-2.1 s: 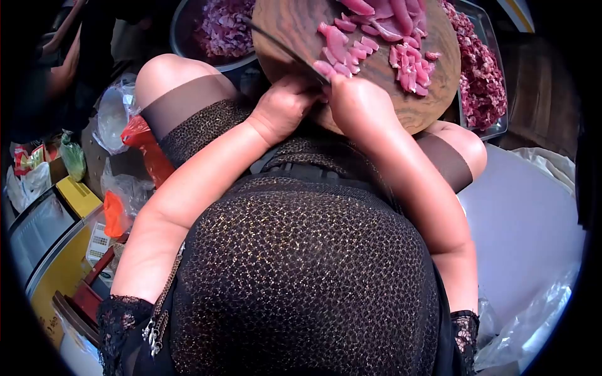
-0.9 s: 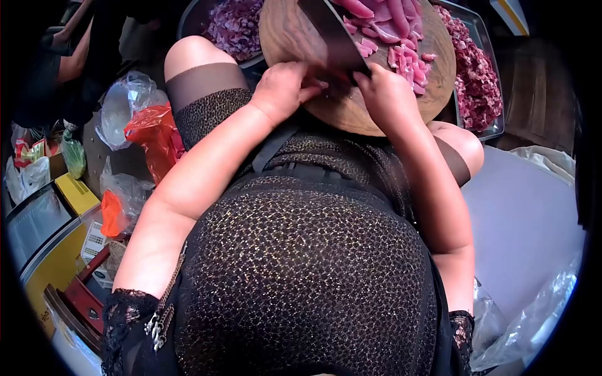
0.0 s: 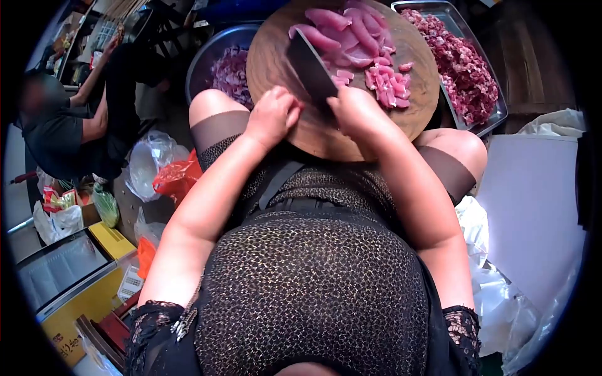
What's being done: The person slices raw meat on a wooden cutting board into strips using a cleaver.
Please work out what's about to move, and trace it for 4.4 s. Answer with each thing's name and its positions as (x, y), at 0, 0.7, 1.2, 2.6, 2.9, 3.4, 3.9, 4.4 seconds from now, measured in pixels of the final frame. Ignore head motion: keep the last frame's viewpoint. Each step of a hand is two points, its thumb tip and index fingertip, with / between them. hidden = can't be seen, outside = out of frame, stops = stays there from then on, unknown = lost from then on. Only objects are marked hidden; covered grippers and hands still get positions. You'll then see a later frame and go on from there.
steel cleaver with wooden handle: (312, 68) (348, 104) (376, 98) (326, 106) (308, 96) (370, 137) (385, 110) (356, 98)
raw meat slice: (315, 38) (329, 22) (319, 55) (302, 106) (303, 106) (311, 103) (329, 74) (326, 101)
left hand: (297, 108)/(294, 104) (313, 28)/(314, 20) (307, 24)/(320, 29) (289, 85)/(290, 73) (284, 85)/(290, 73) (286, 83)/(289, 71) (317, 76)/(323, 64) (324, 116)/(327, 103)
right hand: (332, 104)/(336, 109) (373, 135)/(377, 133) (392, 131)/(395, 132) (359, 139)/(367, 137) (348, 121)/(358, 122) (404, 173)/(414, 175) (405, 142)/(414, 148) (382, 135)/(386, 132)

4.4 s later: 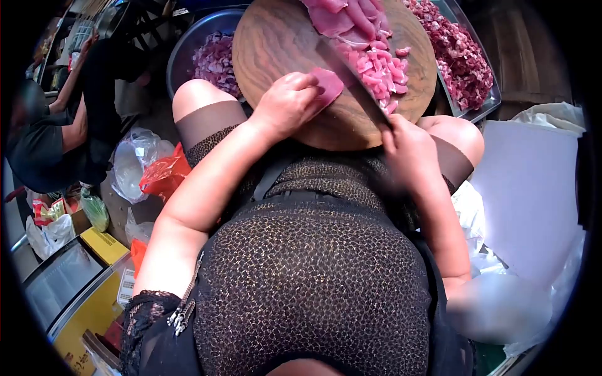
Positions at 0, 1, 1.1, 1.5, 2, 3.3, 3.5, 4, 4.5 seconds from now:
steel cleaver with wooden handle: (356, 85) (342, 92) (334, 92) (320, 70) (309, 67) (307, 104) (290, 84) (288, 103) (296, 109)
raw meat slice: (325, 88) (323, 88) (322, 88) (318, 89) (314, 91) (306, 109) (302, 111) (294, 116) (293, 120)
left hand: (320, 104)/(323, 90) (324, 105)/(325, 86) (326, 101)/(329, 84) (318, 106)/(319, 87) (316, 108)/(316, 91) (304, 120)/(311, 104) (304, 122)/(310, 107) (297, 126)/(307, 111) (287, 127)/(292, 118)
right hand: (385, 124)/(388, 121) (370, 110)/(376, 110) (376, 125)/(381, 124) (358, 101)/(363, 100) (350, 95)/(353, 98) (351, 137)/(359, 136) (329, 112)/(335, 111) (326, 133)/(338, 131) (338, 139)/(348, 138)

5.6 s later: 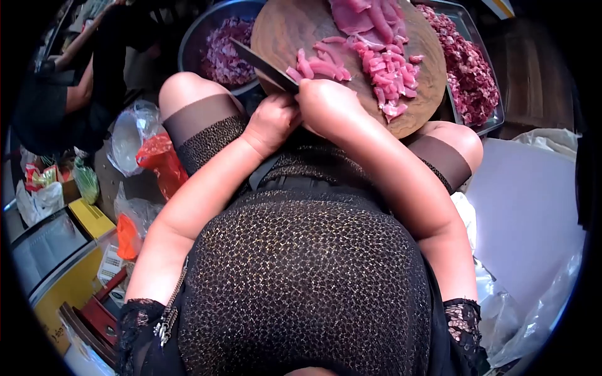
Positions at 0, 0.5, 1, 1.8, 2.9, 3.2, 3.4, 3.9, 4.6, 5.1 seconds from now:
steel cleaver with wooden handle: (267, 69) (405, 66) (427, 68) (394, 97) outside (408, 5) (457, 33) (453, 38) (449, 43) (436, 44)
pile of raw meat strips: (389, 76) (364, 65) (384, 91) (363, 86) hidden hidden hidden hidden hidden hidden
raw meat slice: hidden outside outside outside outside outside outside outside outside (321, 66)
left hand: (303, 116)/(303, 107) (344, 59)/(328, 30) (405, 67)/(401, 43) (364, 71)/(352, 46) (173, 4)/(187, 2) outside (353, 31)/(352, 25) (375, 36)/(368, 29) outside (313, 16)/(303, 14)
right hand: (308, 102)/(310, 96) (414, 107)/(410, 111) (435, 107)/(435, 113) (378, 124)/(381, 130) (241, 4)/(242, 7) (419, 50)/(419, 53) (465, 65)/(463, 70) (456, 62)/(455, 66) (451, 67)/(449, 72) (442, 69)/(443, 75)

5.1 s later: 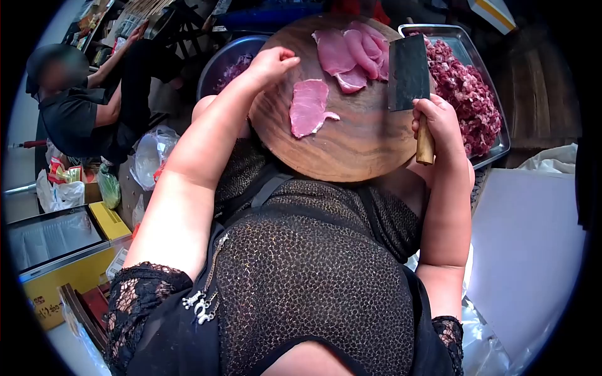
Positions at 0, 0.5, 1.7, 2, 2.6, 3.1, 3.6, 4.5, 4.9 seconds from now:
steel cleaver with wooden handle: (408, 74) (409, 84) (293, 106) (330, 118) (397, 131) (356, 117) (326, 99) (340, 120) (328, 88)
raw meat slice: (309, 107) (313, 98) (311, 111) (309, 109) (329, 84) (330, 117) (334, 111) (330, 120) (330, 125)
left hand: (298, 60)/(292, 58) (309, 114)/(310, 101) (277, 102)/(281, 88) (276, 101)/(280, 87) (302, 90)/(305, 86) (326, 129)/(329, 116) (336, 121)/(339, 108) (329, 126)/(328, 113) (323, 126)/(324, 112)
right hand: (416, 100)/(418, 107) (417, 110)/(419, 117) (329, 122)/(335, 115) (367, 139)/(380, 140) (421, 165)/(429, 172) (382, 156)/(385, 149) (363, 131)/(366, 131) (365, 135)/(370, 135) (355, 120)/(362, 120)

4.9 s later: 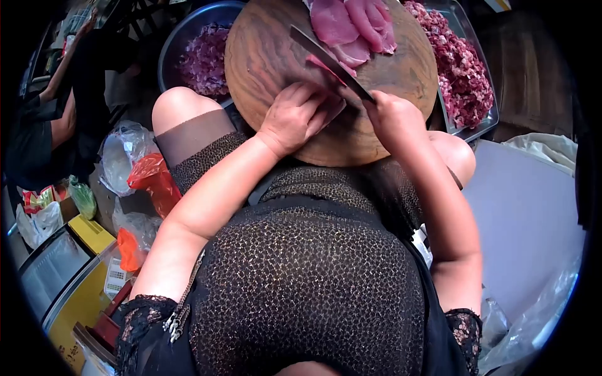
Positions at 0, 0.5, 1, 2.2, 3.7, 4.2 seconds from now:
steel cleaver with wooden handle: (332, 65) (317, 92) (310, 99) (289, 100) (327, 88) (446, 54)
raw meat slice: (331, 105) (327, 109) (320, 120) (310, 121) hidden hidden
small pile of raw meat strips: (337, 69) (337, 69) (337, 69) (337, 69) (339, 75) (390, 91)
left hand: (328, 110)/(328, 94) (329, 115)/(334, 100) (325, 121)/(326, 109) (311, 135)/(316, 124) (291, 93)/(284, 70) (391, 132)/(393, 86)
right hand: (366, 103)/(372, 102) (361, 125)/(365, 126) (351, 131)/(359, 134) (333, 137)/(342, 139) (361, 125)/(366, 122) (441, 85)/(440, 97)

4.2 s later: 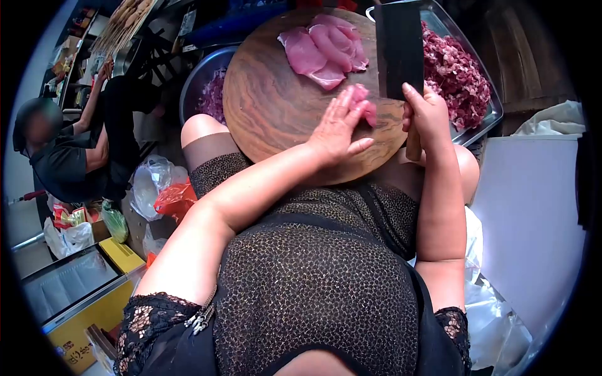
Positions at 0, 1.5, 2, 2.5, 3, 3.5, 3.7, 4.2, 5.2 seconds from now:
steel cleaver with wooden handle: (400, 52) (414, 66) (389, 68) (378, 70) (371, 70) (310, 95) (280, 99) (318, 71) (259, 110)
raw meat slice: (305, 53) (307, 49) (278, 50) (269, 17) (275, 93) (240, 100) (239, 105) (237, 81) (277, 116)
left hand: (371, 144)/(364, 99) (327, 78)/(325, 68) (260, 29)/(269, 20) outside (277, 93)/(274, 61) (235, 97)/(232, 89) (231, 103)/(229, 92) (213, 83)/(215, 63) (250, 100)/(251, 99)
right hand: (404, 84)/(407, 97) (414, 95)/(413, 104) (393, 99)/(398, 110) (384, 102)/(390, 113) (379, 101)/(385, 111) (339, 129)/(343, 137) (309, 121)/(318, 123) (338, 105)/(348, 110) (291, 124)/(308, 124)

